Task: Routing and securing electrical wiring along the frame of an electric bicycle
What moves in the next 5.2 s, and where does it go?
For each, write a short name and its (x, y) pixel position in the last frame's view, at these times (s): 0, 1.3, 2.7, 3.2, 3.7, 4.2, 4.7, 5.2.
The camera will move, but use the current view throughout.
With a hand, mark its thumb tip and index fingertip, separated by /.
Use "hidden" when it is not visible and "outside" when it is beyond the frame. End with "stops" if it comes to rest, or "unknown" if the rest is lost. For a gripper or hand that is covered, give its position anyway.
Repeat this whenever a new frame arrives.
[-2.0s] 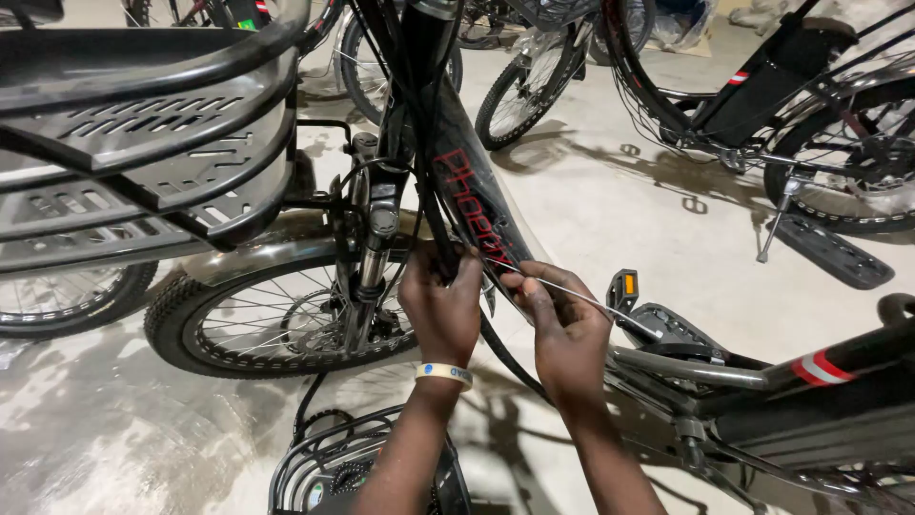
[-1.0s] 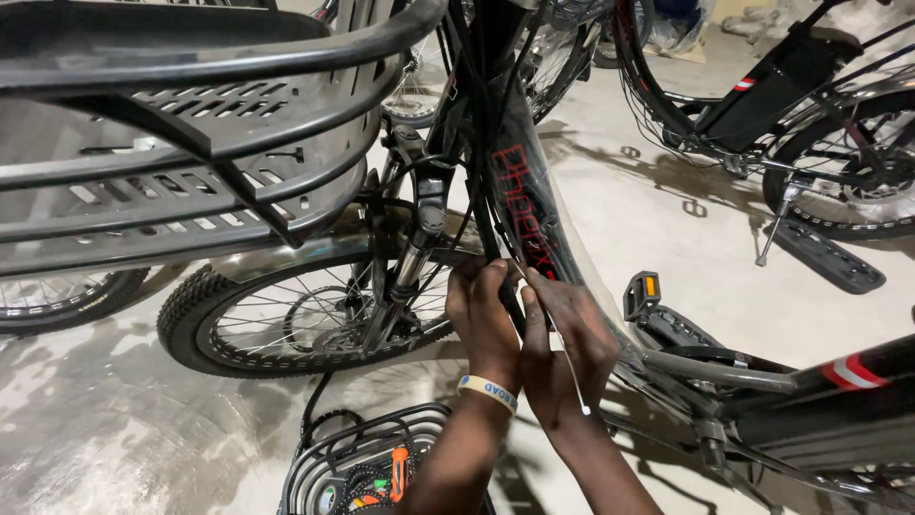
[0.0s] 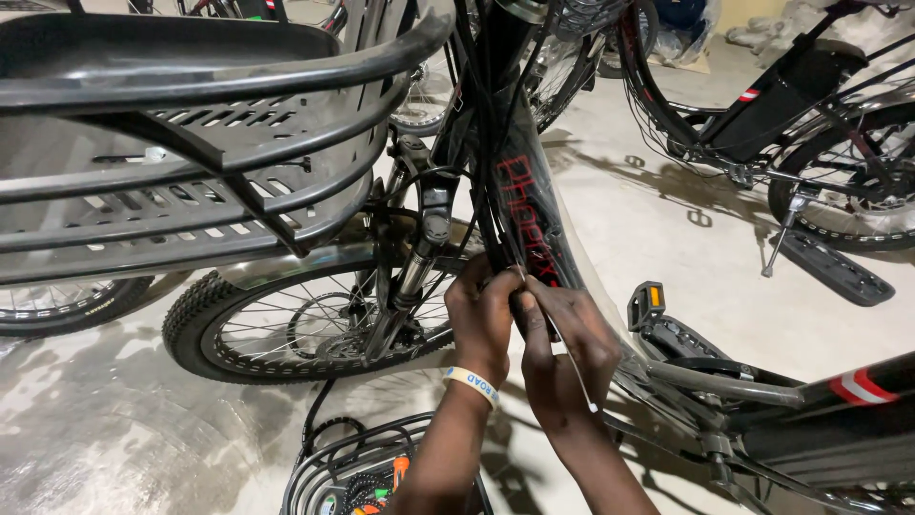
white zip tie: (559, 338) (520, 314) (514, 286) stops
black electrical cable bundle: (503, 262) (511, 269) (535, 267) stops
left hand: (509, 277)/(519, 265) (503, 271)/(501, 263) (476, 278)/(491, 289) (483, 289)/(497, 308) (489, 277)/(494, 292) (499, 280)/(484, 286) (475, 290)/(489, 283) (496, 290)/(488, 284)
right hand: (532, 303)/(530, 277) (614, 298)/(514, 281) (513, 303)/(515, 290) (501, 299)/(500, 291) (513, 293)/(508, 285) (513, 292)/(508, 285) (520, 288)/(515, 284) (521, 291)/(515, 284)

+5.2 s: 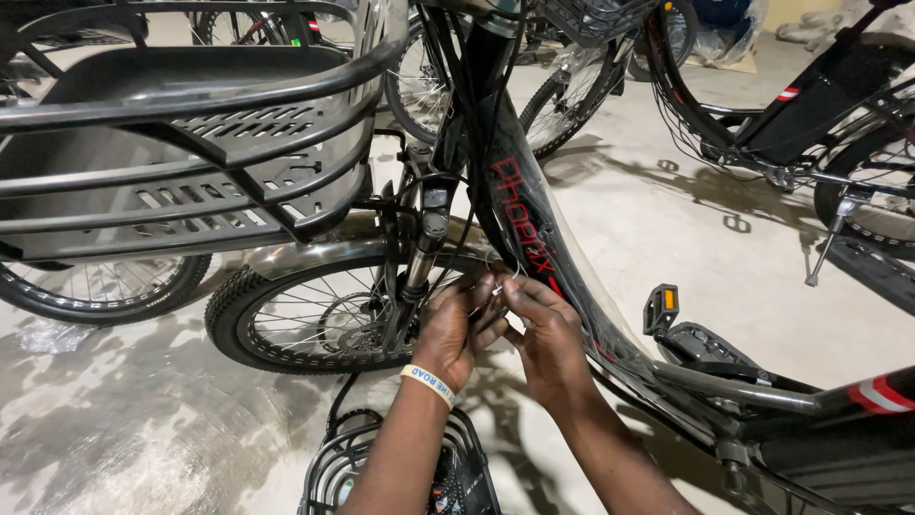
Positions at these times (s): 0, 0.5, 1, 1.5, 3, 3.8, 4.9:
black electrical cable bundle: (505, 257) (505, 257) (505, 257) (505, 257) (505, 257) (505, 257) (517, 273)
left hand: (489, 285)/(484, 279) (491, 278)/(486, 279) (493, 281)/(490, 278) (494, 286)/(488, 288) (489, 285)/(481, 313) (496, 315)/(487, 333) (485, 304)/(485, 321)
right hand: (505, 283)/(503, 278) (510, 280)/(508, 276) (507, 277)/(507, 274) (505, 282)/(507, 282) (495, 284)/(497, 281) (485, 276)/(479, 276) (495, 267)/(498, 268)

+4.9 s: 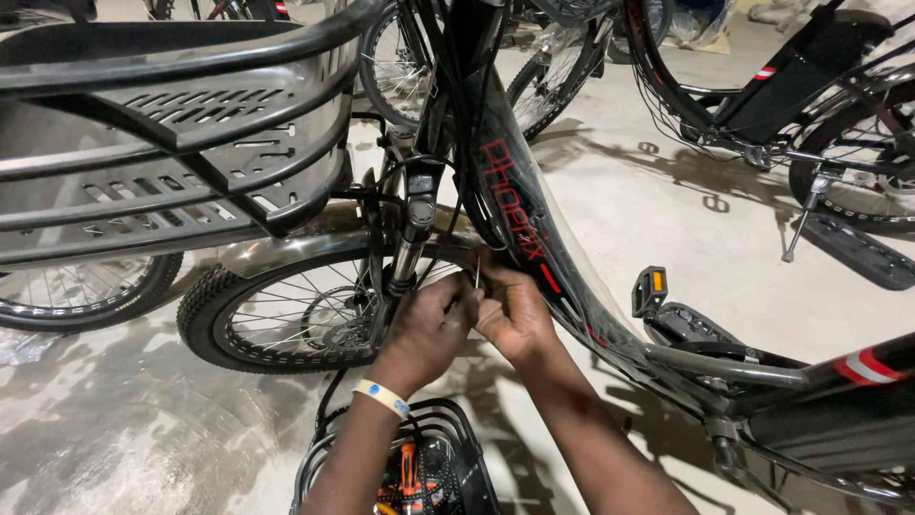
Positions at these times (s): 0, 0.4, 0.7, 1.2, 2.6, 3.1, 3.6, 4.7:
white zip tie: (478, 272) (464, 273) (474, 265) (471, 251) (451, 256) stops
black electrical cable bundle: (506, 263) (521, 290) (525, 303) (541, 313) (549, 330) (557, 326) (573, 334) (582, 341)
left hand: (474, 296)/(474, 313) (463, 292)/(459, 302) (480, 251)/(487, 242) (467, 257)/(477, 251) (555, 325)/(551, 325) (580, 353)/(568, 333) (597, 367)/(589, 352) (619, 384)/(611, 374)
right hand: (483, 257)/(486, 258) (503, 276)/(499, 272) (538, 314)/(542, 311) (610, 382)/(611, 378) (421, 497)/(428, 492) (511, 458)/(514, 464) (507, 506)/(505, 505) (535, 491)/(536, 482)

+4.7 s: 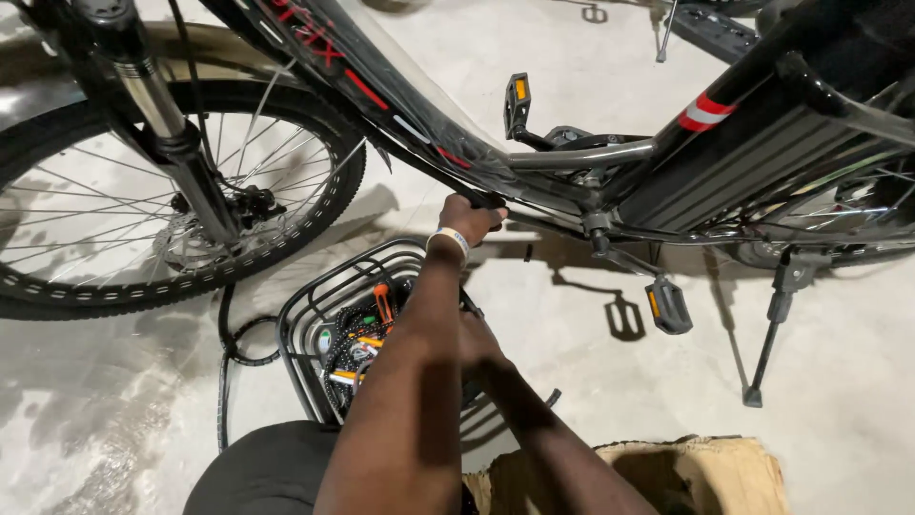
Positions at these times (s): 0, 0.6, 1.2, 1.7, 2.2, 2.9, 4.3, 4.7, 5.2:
white zip tie: hidden hidden (544, 255) (541, 243) (536, 246) (534, 245) (517, 235) (522, 233) (522, 241)
black electrical cable bundle: (443, 180) (450, 187) (449, 178) (448, 185) (453, 189) (455, 192) (440, 192) (444, 192) (451, 199)
left hand: (495, 218)/(489, 212) (509, 224)/(506, 215) (506, 215)/(501, 198) (511, 220)/(511, 208) (514, 221)/(507, 209) (521, 219)/(513, 205) (496, 230)/(495, 212) (497, 226)/(502, 215) (504, 233)/(505, 218)
right hand: (457, 341)/(458, 334) (453, 306)/(475, 304) (544, 244)/(547, 236) (546, 249)/(547, 244) (548, 254)/(547, 253) (548, 258)/(548, 254) (532, 254)/(533, 249) (528, 243)/(529, 237) (532, 263)/(532, 256)

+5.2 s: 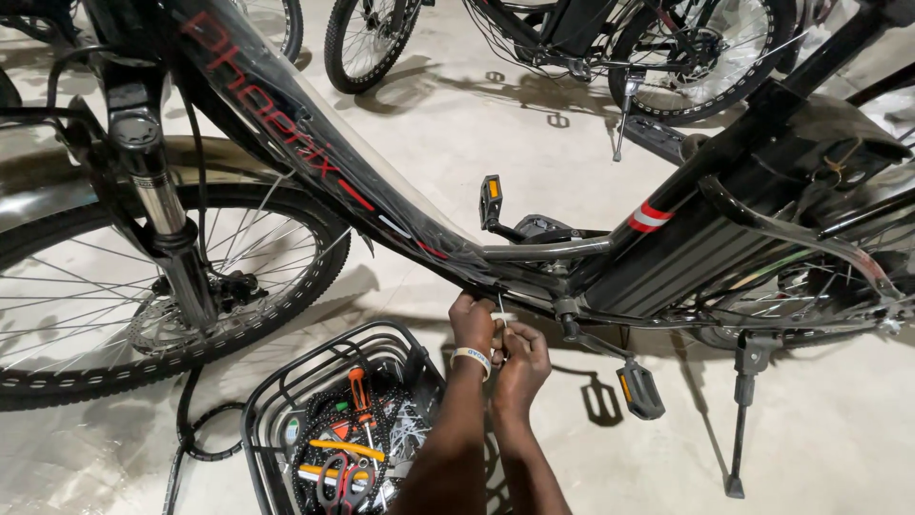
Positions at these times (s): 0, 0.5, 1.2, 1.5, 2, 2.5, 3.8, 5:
white zip tie: (502, 310) (505, 308) (512, 309) (510, 310) (509, 294) (514, 327) (495, 308) (502, 305)
left hand: (485, 302)/(485, 288) (488, 305)/(487, 288) (502, 296)/(497, 290) (500, 298)/(495, 289) (491, 306)/(491, 281) (477, 303)/(488, 303) (472, 308)/(476, 304) (482, 302)/(472, 290)
right hand: (511, 331)/(511, 324) (516, 316)/(516, 309) (520, 330)/(522, 324) (521, 324)/(521, 319) (514, 299)/(515, 301) (510, 294)/(514, 299) (499, 306)/(503, 305) (503, 329)/(501, 326)

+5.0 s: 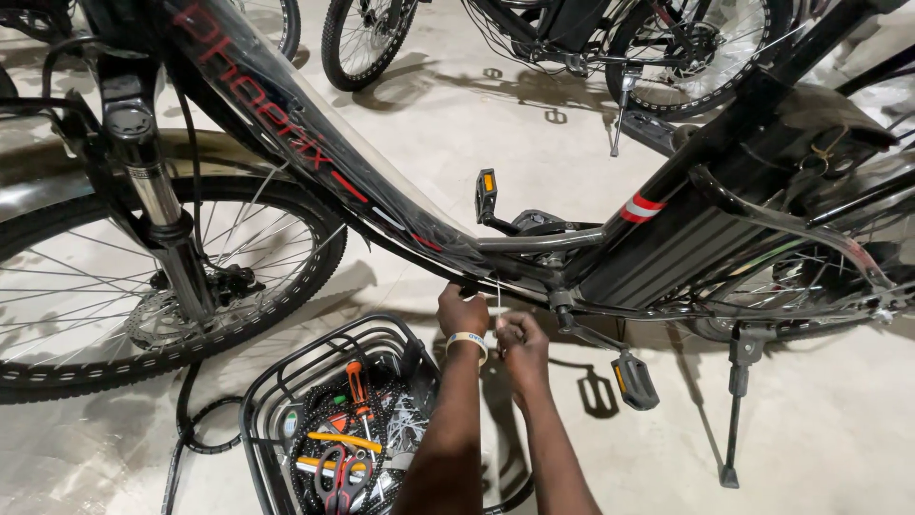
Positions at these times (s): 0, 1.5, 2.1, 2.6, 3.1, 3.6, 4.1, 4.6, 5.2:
left hand: (479, 297)/(469, 286) (488, 291)/(485, 281) (487, 296)/(488, 278) (466, 295)/(479, 284) (470, 295)/(476, 291) stops
right hand: (500, 323)/(498, 320) (502, 340)/(499, 333) (505, 299)/(508, 298) (490, 314)/(493, 305) (491, 321)/(496, 303) (489, 320)/(486, 314) (491, 297)/(491, 294) (500, 305)/(501, 299) (491, 309)/(489, 305)

